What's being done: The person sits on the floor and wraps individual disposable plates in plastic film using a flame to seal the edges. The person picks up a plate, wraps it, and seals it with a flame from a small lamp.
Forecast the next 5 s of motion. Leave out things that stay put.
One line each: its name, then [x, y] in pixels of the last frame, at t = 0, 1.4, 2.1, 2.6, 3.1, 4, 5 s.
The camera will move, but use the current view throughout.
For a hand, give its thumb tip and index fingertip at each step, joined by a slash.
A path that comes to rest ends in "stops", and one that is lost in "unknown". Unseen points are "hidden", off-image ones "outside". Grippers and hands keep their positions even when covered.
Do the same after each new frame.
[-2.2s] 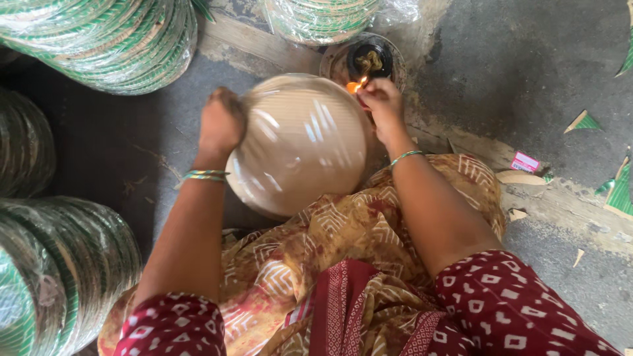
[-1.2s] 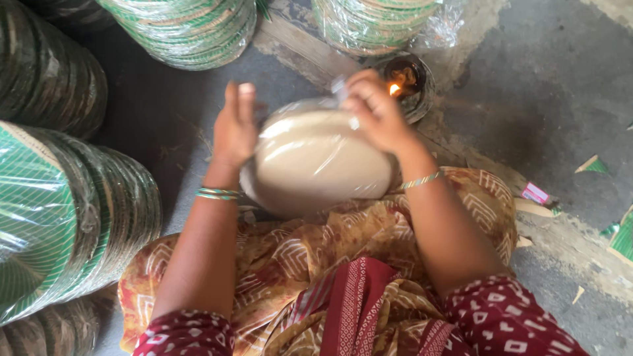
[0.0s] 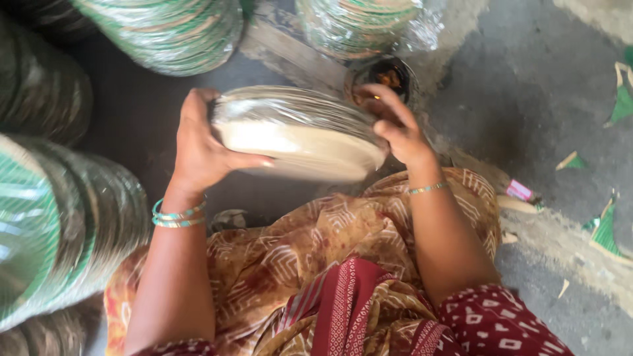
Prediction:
plastic-wrapped stack of green paper plates: [297, 133] outside stops
plastic-wrapped stack of green paper plates: hidden outside outside [256, 150] [261, 100] [257, 109] [246, 33]
left hand: [270, 160]/[222, 100] [284, 69]/outside outside outside [203, 188]/[206, 176] [222, 153]/[229, 165] [158, 95]/[155, 86]
right hand: [377, 129]/[366, 93] [419, 73]/[418, 59] [412, 70]/[422, 49] [362, 101]/[345, 100] [344, 157]/[342, 153] [325, 135]/[328, 144] [332, 95]/[329, 107]

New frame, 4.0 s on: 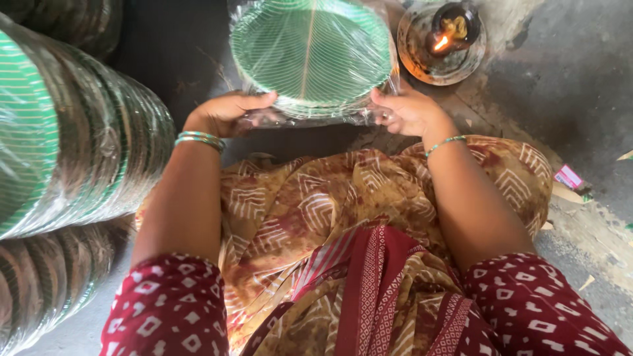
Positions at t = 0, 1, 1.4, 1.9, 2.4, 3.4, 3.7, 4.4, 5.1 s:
plastic-wrapped stack of green paper plates: [312, 54] outside [341, 95] [361, 101] [348, 91] [379, 101] [358, 104] [337, 97] [304, 66]
left hand: [271, 95]/[272, 110] [235, 12]/[234, 1] [291, 30]/[289, 25] [337, 20]/[334, 20] [313, 6]/[314, 3] [286, 58]/[300, 78] [328, 94]/[304, 82] [299, 85]/[278, 54] [266, 120]/[233, 74]
right hand: [376, 94]/[376, 105] [402, 46]/[396, 60] [404, 60]/[409, 63] [432, 73]/[436, 71] [413, 75]/[425, 57] [444, 50]/[442, 45] [429, 77]/[425, 78] [411, 87]/[416, 79] [365, 112]/[372, 100]

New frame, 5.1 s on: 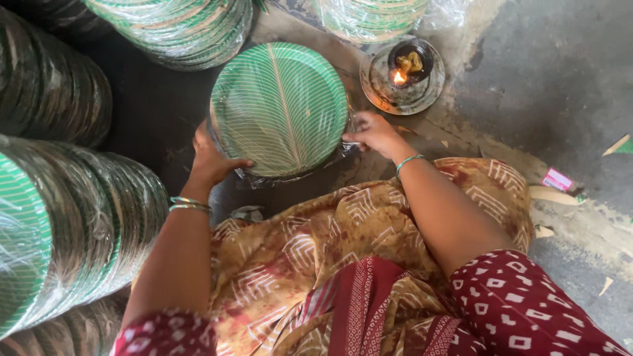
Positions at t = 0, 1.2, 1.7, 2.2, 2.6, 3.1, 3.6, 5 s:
plastic-wrapped stack of green paper plates: [279, 109] [286, 80] [324, 127] [335, 127] [308, 141] [342, 137] [335, 125] [36, 224]
left hand: [251, 165]/[215, 130] [196, 81]/[192, 65] [275, 68]/[271, 70] [281, 68]/[277, 70] [277, 81]/[279, 79] [279, 80]/[276, 97] [300, 121]/[270, 114] outside
right hand: [345, 138]/[351, 125] [375, 87]/[371, 94] [393, 86]/[392, 81] [401, 85]/[411, 81] [353, 116]/[349, 97] [388, 78]/[385, 78] [400, 87]/[397, 89] [196, 166]/[176, 152]

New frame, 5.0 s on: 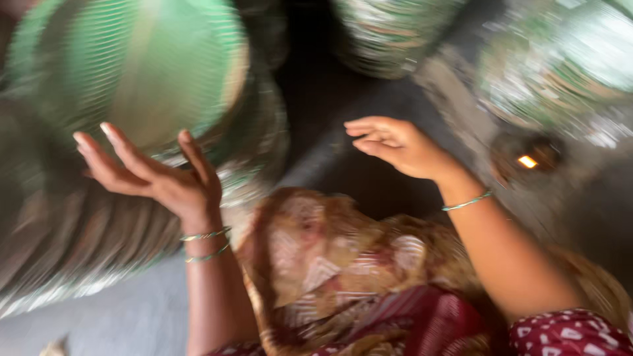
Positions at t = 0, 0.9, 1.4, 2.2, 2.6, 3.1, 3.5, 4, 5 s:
plastic-wrapped stack of green paper plates: [598, 49] [627, 57] [574, 108] [427, 125] [410, 137] [402, 134] [412, 135] [432, 128] [501, 132]
left hand: [190, 129]/[119, 120] [579, 21]/[569, 23] unknown
right hand: [366, 145]/[354, 124] [601, 162]/[596, 155] [601, 194]/[610, 165] [468, 185]/[475, 185] [443, 197]/[460, 202] [457, 223]/[458, 216] [462, 169]/[487, 168] [468, 175]/[464, 183] [552, 138]/[543, 141]

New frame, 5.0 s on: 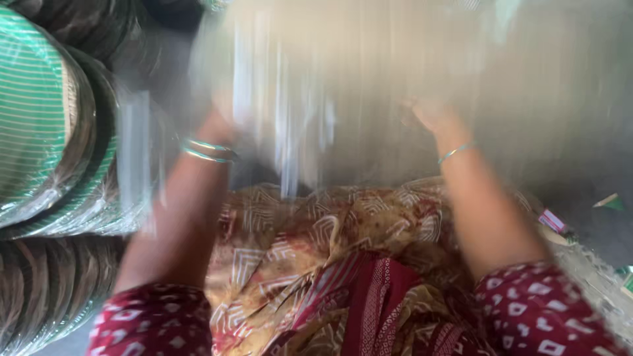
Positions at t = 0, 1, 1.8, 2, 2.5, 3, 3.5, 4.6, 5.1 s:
plastic-wrapped stack of green paper plates: [366, 89] [370, 133] [375, 140] [361, 146] [385, 134] [359, 135] [346, 119] [313, 101] outside
left hand: [266, 55]/[262, 53] [360, 59]/[353, 58] [353, 76]/[351, 79] [334, 75]/[337, 83] [318, 121]/[314, 124] [333, 123]/[312, 107] [313, 112]/[298, 83] [260, 137]/[257, 135] [260, 32]/[262, 11]
right hand: [423, 80]/[417, 85] [437, 113]/[445, 111] [379, 106]/[384, 89] [351, 99]/[354, 93] [448, 99]/[441, 100] [420, 118]/[414, 120] [403, 126]/[407, 114] [359, 158]/[364, 167] [429, 60]/[417, 66]

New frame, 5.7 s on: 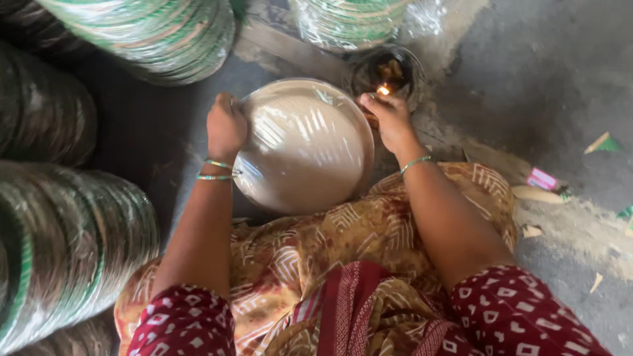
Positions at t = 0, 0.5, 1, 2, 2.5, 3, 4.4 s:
plastic-wrapped stack of green paper plates: [302, 146] [329, 137] [287, 159] [321, 135] [219, 158] outside hidden
left hand: [232, 102]/[234, 97] [277, 78]/[274, 81] [253, 103]/[253, 101] [275, 134]/[257, 133] [199, 207]/[134, 179] [13, 312]/outside outside
right hand: [366, 100]/[363, 97] [391, 96]/[401, 93] [330, 134]/[325, 115] [384, 96]/[380, 97] [324, 112]/[297, 77] [70, 242]/[39, 228] [403, 73]/[414, 57]

